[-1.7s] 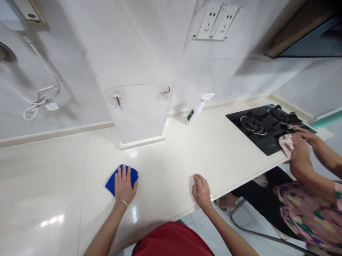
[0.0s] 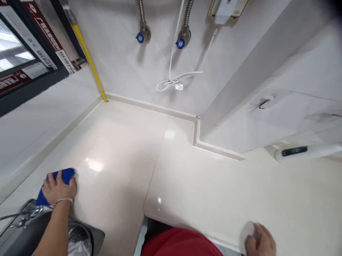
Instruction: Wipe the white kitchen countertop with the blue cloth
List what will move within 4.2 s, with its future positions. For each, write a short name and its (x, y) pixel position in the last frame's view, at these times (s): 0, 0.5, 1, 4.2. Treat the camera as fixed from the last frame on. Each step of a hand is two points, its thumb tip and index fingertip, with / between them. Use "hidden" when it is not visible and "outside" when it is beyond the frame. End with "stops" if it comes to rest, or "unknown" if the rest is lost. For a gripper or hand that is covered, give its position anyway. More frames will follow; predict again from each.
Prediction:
blue cloth: (55, 186) (38, 180) (49, 177) (160, 142)
left hand: (71, 175)/(60, 171) (63, 170)/(32, 169) (64, 163)/(45, 167) (168, 148)/(168, 136)
right hand: (251, 235)/(255, 223) (233, 224)/(238, 214) unknown

